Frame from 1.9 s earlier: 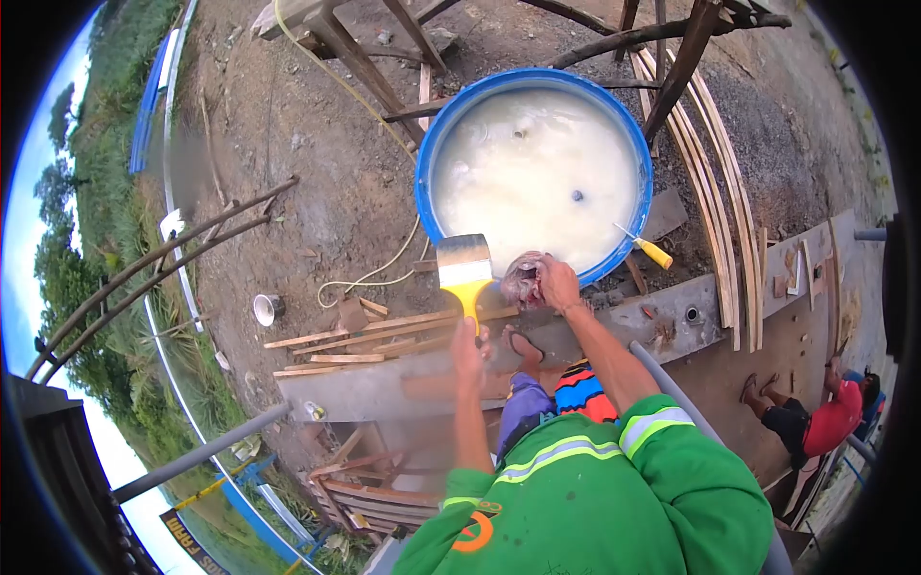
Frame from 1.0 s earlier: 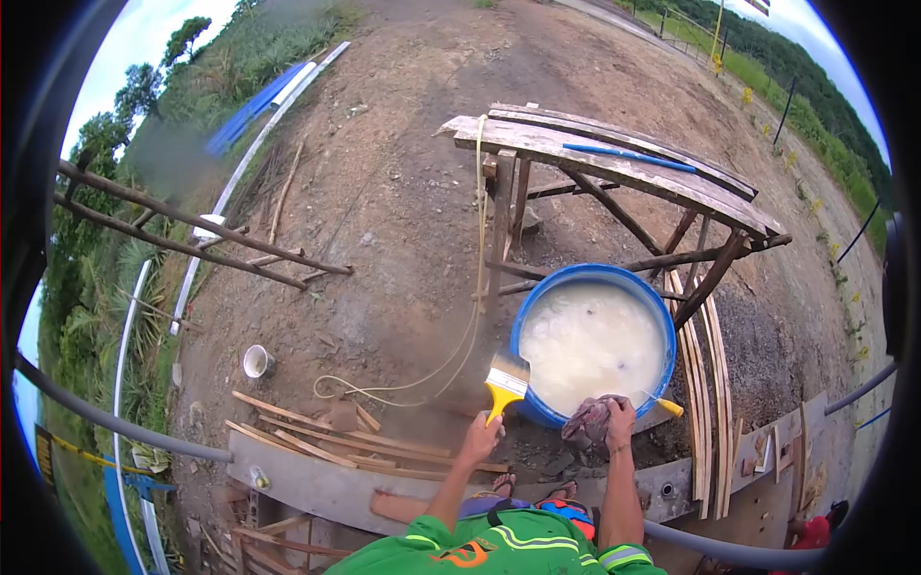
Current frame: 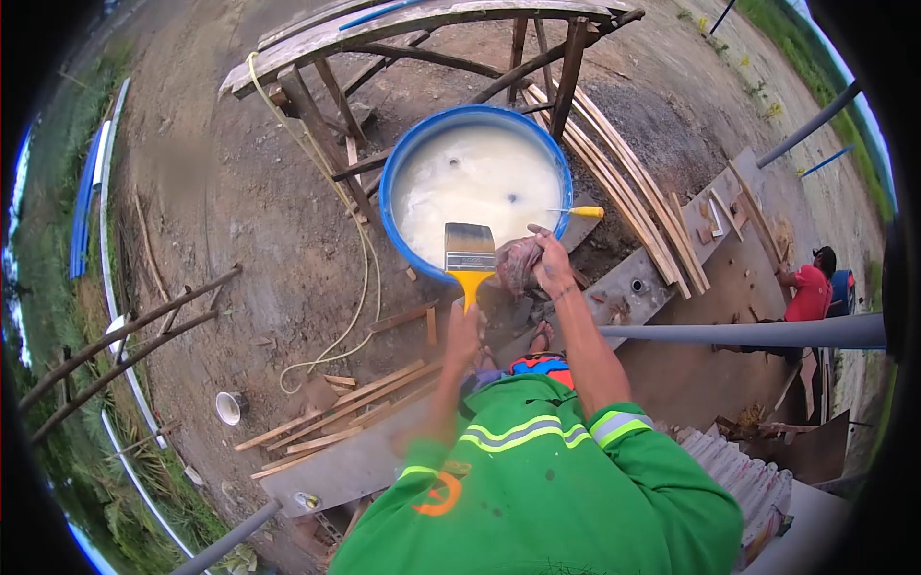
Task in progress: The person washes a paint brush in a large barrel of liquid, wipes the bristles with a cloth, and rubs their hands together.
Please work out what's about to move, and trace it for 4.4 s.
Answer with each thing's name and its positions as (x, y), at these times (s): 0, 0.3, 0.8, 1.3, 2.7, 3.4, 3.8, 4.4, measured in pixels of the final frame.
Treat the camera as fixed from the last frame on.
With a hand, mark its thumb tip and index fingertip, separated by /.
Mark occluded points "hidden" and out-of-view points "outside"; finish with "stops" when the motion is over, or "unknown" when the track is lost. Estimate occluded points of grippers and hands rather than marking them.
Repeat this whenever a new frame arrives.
wide paint brush with yellow handle: (469, 270) (489, 273) (509, 276) (507, 268) (503, 270) (504, 261) (493, 278) (492, 269)
stained reddish-grey cloth: (518, 264) (519, 261) (527, 256) (525, 255) (500, 255) (515, 254) (514, 254) (507, 260)
left hand: (473, 304)/(478, 302) (487, 303)/(482, 301) (501, 303)/(492, 301) (493, 289)/(480, 290) (496, 294)/(486, 295) (497, 287)/(493, 291) (484, 305)/(477, 303) (477, 288)/(469, 285)
right hand: (536, 237)/(529, 226) (532, 248)/(526, 229) (531, 242)/(533, 234) (527, 242)/(519, 247) (508, 242)/(504, 251) (513, 243)/(513, 244) (531, 240)/(520, 240) (505, 247)/(500, 248)

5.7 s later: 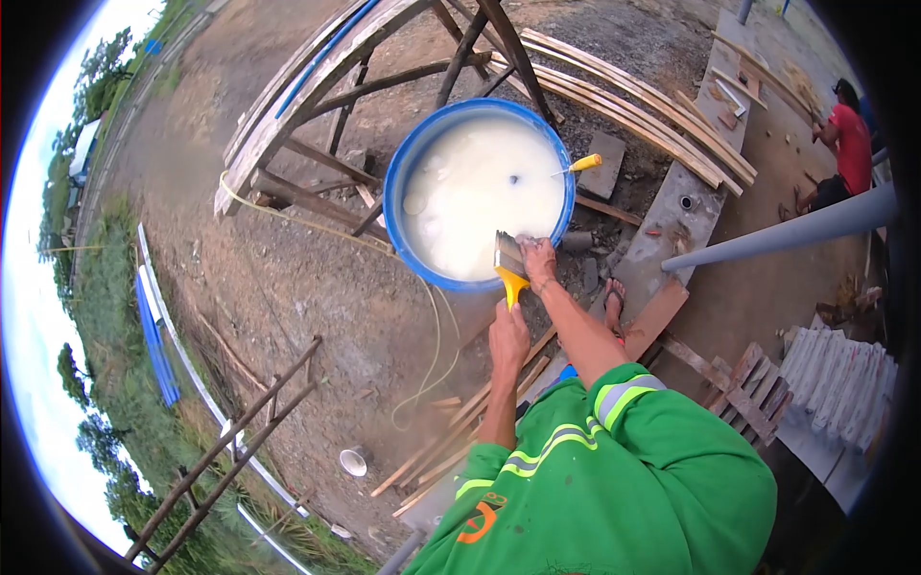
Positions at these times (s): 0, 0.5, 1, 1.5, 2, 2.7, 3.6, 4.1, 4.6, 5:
wide paint brush with yellow handle: (511, 275) (508, 275) (507, 274) (512, 274) (508, 297) (511, 293) (506, 279) (460, 335) (464, 313) (487, 297)
left hand: (516, 305)/(512, 307) (512, 302)/(521, 308) (502, 306)/(513, 304) (508, 304)/(507, 301) (496, 315)/(490, 316) (505, 316)/(498, 318) (505, 308)/(501, 307) (460, 365)/(465, 372) (470, 348)/(472, 342) (488, 334)/(488, 322)
right hand: (525, 240)/(529, 244) (545, 239)/(548, 240) (543, 223)/(526, 221) (517, 240)/(522, 234) (514, 240)/(510, 246) (514, 232)/(513, 247) (510, 233)/(512, 239) (527, 224)/(523, 227) (521, 272)/(520, 262) (517, 223)/(502, 220)

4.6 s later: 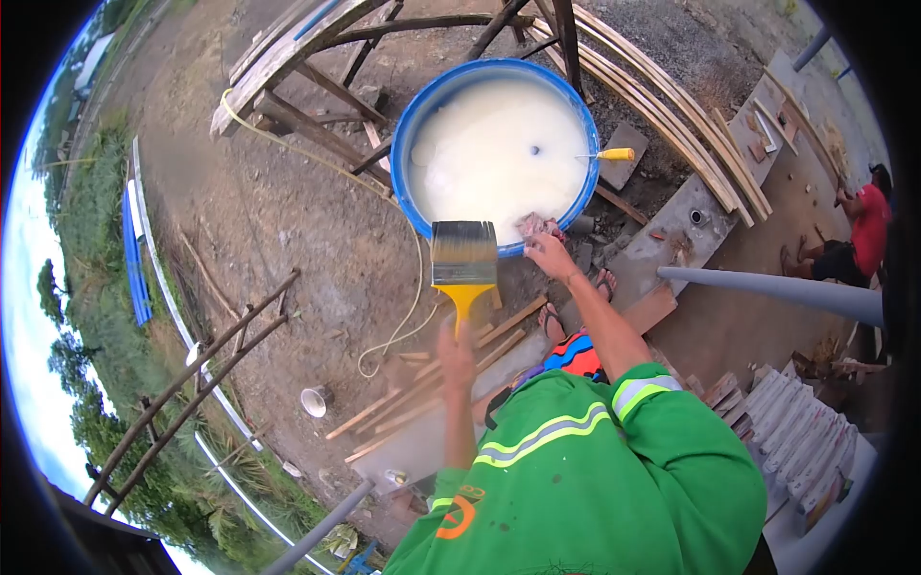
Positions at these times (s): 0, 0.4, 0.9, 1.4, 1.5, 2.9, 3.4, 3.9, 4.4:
wide paint brush with yellow handle: (463, 283) (494, 273) (479, 258) (467, 265) (464, 264) (402, 280) (347, 346) (307, 338) (332, 300)
left hand: (464, 322)/(466, 315) (488, 313)/(490, 299) (476, 298)/(471, 287) (467, 305)/(460, 295) (465, 306)/(457, 295) (415, 306)/(427, 302) (364, 357)/(380, 356) (339, 359)/(348, 350) (357, 324)/(366, 327)
right hand: (527, 249)/(527, 237) (549, 205)/(531, 197) (504, 248)/(499, 223) (487, 245)/(474, 219) (498, 238)/(482, 209) (521, 251)/(514, 225) (513, 261)/(501, 245) (556, 270)/(554, 254) (505, 282)/(497, 281)

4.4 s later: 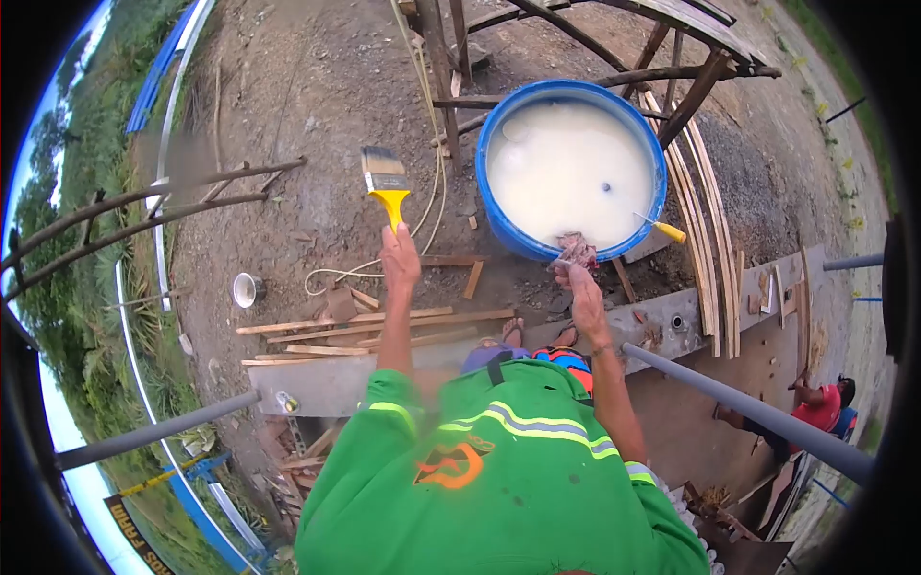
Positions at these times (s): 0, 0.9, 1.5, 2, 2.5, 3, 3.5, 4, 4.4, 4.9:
wide paint brush with yellow handle: (389, 190) (322, 196) (162, 232) (374, 268) (318, 298) (276, 323) (74, 386) (244, 336) (242, 349) (241, 365)
left hand: (400, 226)/(401, 235) (403, 470)/(406, 463) (478, 481)/(482, 476) (515, 476)/(517, 473) (423, 477)/(427, 477) (358, 496)/(362, 491) (300, 493)/(304, 486) (336, 475)/(340, 471) (300, 485)/(306, 481) (356, 453)/(355, 449)
right hand: (575, 267)/(560, 264) (329, 188)/(343, 187) (178, 255)/(189, 240) (385, 281)/(395, 275) (120, 253)/(132, 254) (280, 325)/(293, 325) (80, 389)/(84, 381) (249, 341)/(256, 335) (143, 360)/(149, 355) (241, 364)/(243, 363)

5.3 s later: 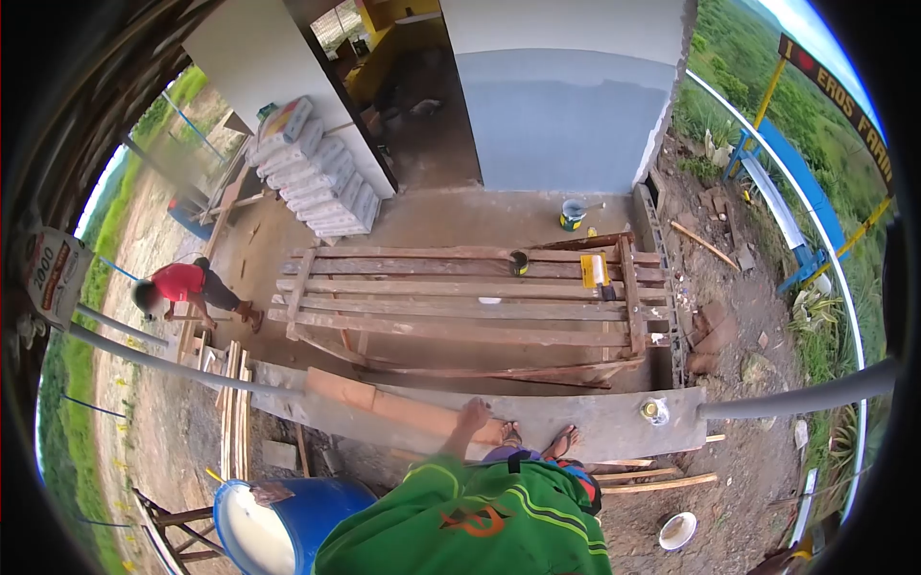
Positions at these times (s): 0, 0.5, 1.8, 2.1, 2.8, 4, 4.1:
wide paint brush with yellow handle: (632, 528) (640, 538) (593, 370) (601, 356) (596, 364) (632, 363) (637, 362)
left hand: (487, 409)/(484, 406) (469, 423)/(462, 423) (511, 513)/(514, 514) (515, 504)/(516, 501) (505, 487)/(504, 483) (619, 391)/(614, 362) (625, 383)/(618, 354)
right hand: (777, 539)/(767, 540) (640, 505)/(632, 512) (601, 388)/(602, 393) (609, 375)/(616, 381) (606, 384)/(606, 388) (642, 391)/(644, 379) (646, 389)/(647, 379)

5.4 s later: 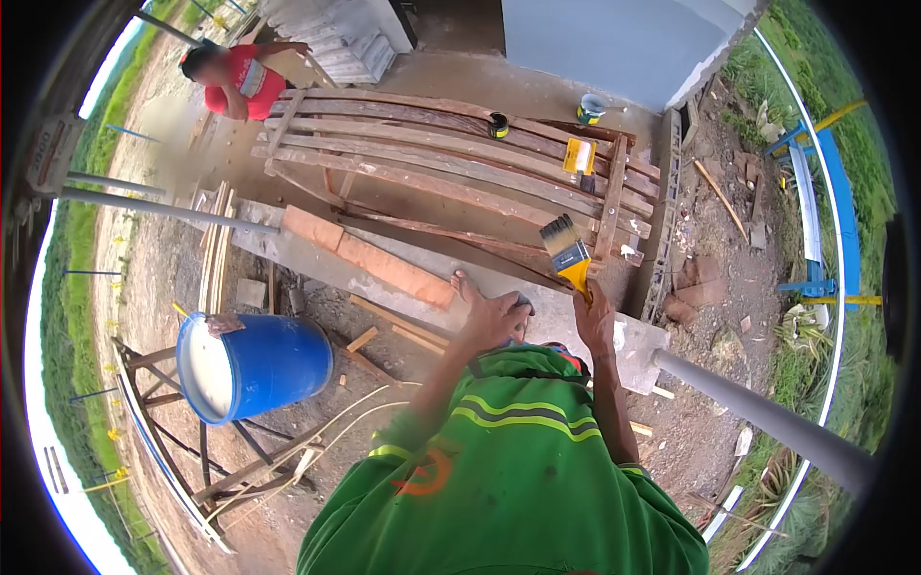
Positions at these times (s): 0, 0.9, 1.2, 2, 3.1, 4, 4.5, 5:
wide paint brush with yellow handle: (573, 264) (548, 257) (541, 264) (546, 267) (591, 330) (523, 253) (397, 204) (350, 178)
left hand: (523, 311)/(522, 312) (415, 332)/(412, 338) (440, 290)/(446, 286) (525, 273)/(522, 250) (418, 415)/(422, 415) (372, 323)/(376, 326) (324, 359)/(331, 359) (312, 365)/(321, 367)
right hand: (579, 292)/(585, 284) (551, 285)/(560, 272) (544, 292)/(554, 275) (553, 300)/(560, 290) (589, 344)/(594, 340) (521, 271)/(533, 271) (401, 226)/(411, 220) (353, 190)/(362, 182)

